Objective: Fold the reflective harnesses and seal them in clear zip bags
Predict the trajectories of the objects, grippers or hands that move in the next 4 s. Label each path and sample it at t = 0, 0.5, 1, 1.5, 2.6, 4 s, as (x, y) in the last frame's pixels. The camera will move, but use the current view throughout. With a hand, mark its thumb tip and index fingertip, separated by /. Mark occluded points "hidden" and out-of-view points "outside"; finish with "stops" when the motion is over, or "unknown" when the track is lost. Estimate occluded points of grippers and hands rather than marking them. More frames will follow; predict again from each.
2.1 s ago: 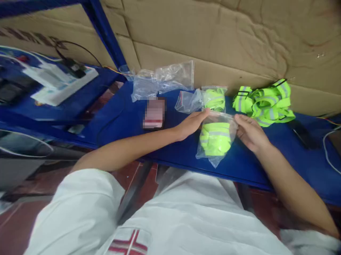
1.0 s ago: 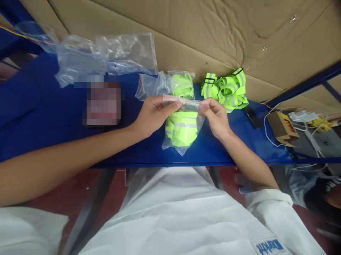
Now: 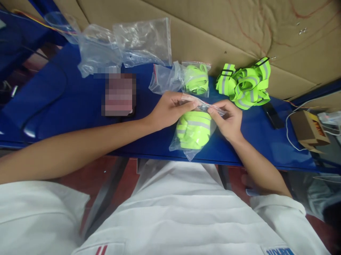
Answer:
clear zip bag with folded neon harness: (193, 128) (191, 129) (190, 131) (192, 131) (207, 133) (214, 100)
left hand: (202, 103)/(202, 106) (202, 106)/(197, 106) (203, 109)/(198, 109) (203, 101)/(199, 109) (207, 101)/(206, 112) (200, 106)/(196, 104)
right hand: (208, 110)/(209, 111) (206, 112)/(208, 113) (209, 112)/(209, 117) (214, 108)/(214, 116) (223, 101)/(227, 112) (228, 91)/(220, 91)

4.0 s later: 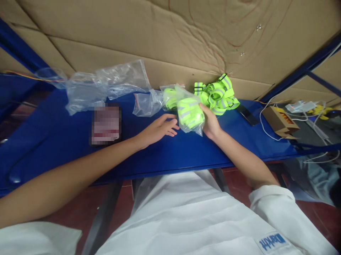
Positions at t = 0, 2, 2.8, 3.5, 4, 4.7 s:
clear zip bag with folded neon harness: (190, 113) (179, 85) stops
empty clear zip bag: (148, 103) (151, 106) (181, 122) (187, 117) (183, 118) (188, 128)
left hand: (179, 120)/(178, 119) (162, 117)/(160, 111) (172, 125)/(168, 115) (169, 126)/(170, 116) (170, 121)/(167, 121) (170, 123)/(166, 121)
right hand: (199, 104)/(194, 105) (190, 87)/(186, 87) (194, 118)/(182, 114) (201, 107)/(199, 107) (184, 135)/(185, 131) (186, 156)/(186, 129)

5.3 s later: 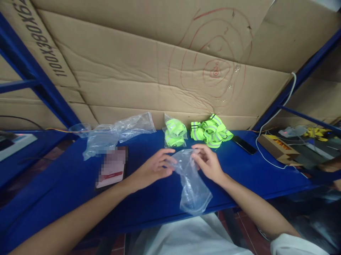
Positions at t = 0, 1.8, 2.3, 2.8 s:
empty clear zip bag: (191, 181) (172, 195) stops
neon reflective harness with black buckle: (215, 131) (222, 113) (206, 123) (201, 124)
right hand: (193, 155)/(191, 149) (251, 74)/(235, 79) (242, 101)/(244, 95) (204, 127)/(204, 114)

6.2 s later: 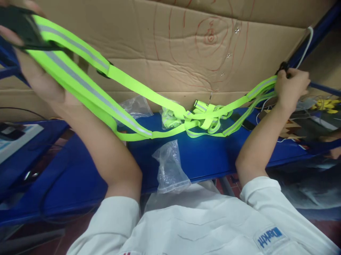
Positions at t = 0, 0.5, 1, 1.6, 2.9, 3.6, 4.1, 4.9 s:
neon reflective harness with black buckle: (178, 119) (183, 121) (187, 123) (184, 109) (184, 113) (183, 127) (178, 133) (188, 115)

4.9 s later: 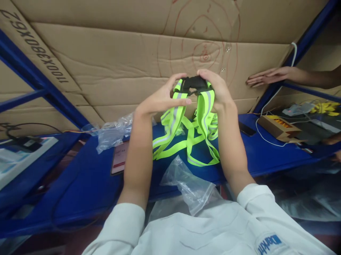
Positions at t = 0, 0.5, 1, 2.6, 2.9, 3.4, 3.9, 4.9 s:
neon reflective harness with black buckle: (189, 124) (184, 117) (188, 118) (185, 118) (179, 125) (184, 122) (182, 119) (182, 122)
left hand: (193, 104)/(189, 79) (183, 76)/(181, 77) (193, 83)/(186, 84) (191, 93)/(188, 83) (189, 101)/(189, 90) (198, 106)/(196, 94) (197, 102)/(196, 98) (195, 104)/(198, 99)
right hand: (196, 69)/(192, 78) (181, 86)/(179, 79) (188, 71)/(190, 80) (185, 77)/(181, 90) (181, 88)/(181, 76) (186, 75)/(186, 84) (188, 73)/(187, 75) (190, 85)/(188, 81)

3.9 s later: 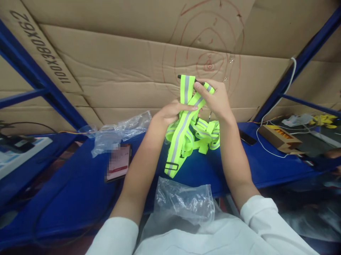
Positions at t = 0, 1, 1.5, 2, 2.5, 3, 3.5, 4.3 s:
left hand: (201, 109)/(200, 105) (199, 112)/(201, 106) (199, 112)/(198, 107) (195, 114)/(197, 113) (194, 114)/(197, 113) (205, 111)/(204, 101) (202, 114)/(201, 101) (200, 115)/(200, 108)
right hand: (194, 80)/(192, 83) (195, 92)/(193, 88) (192, 94)/(190, 88) (193, 95)/(188, 90) (191, 94)/(188, 90) (195, 91)/(190, 86) (193, 91)/(190, 88) (192, 93)/(188, 89)

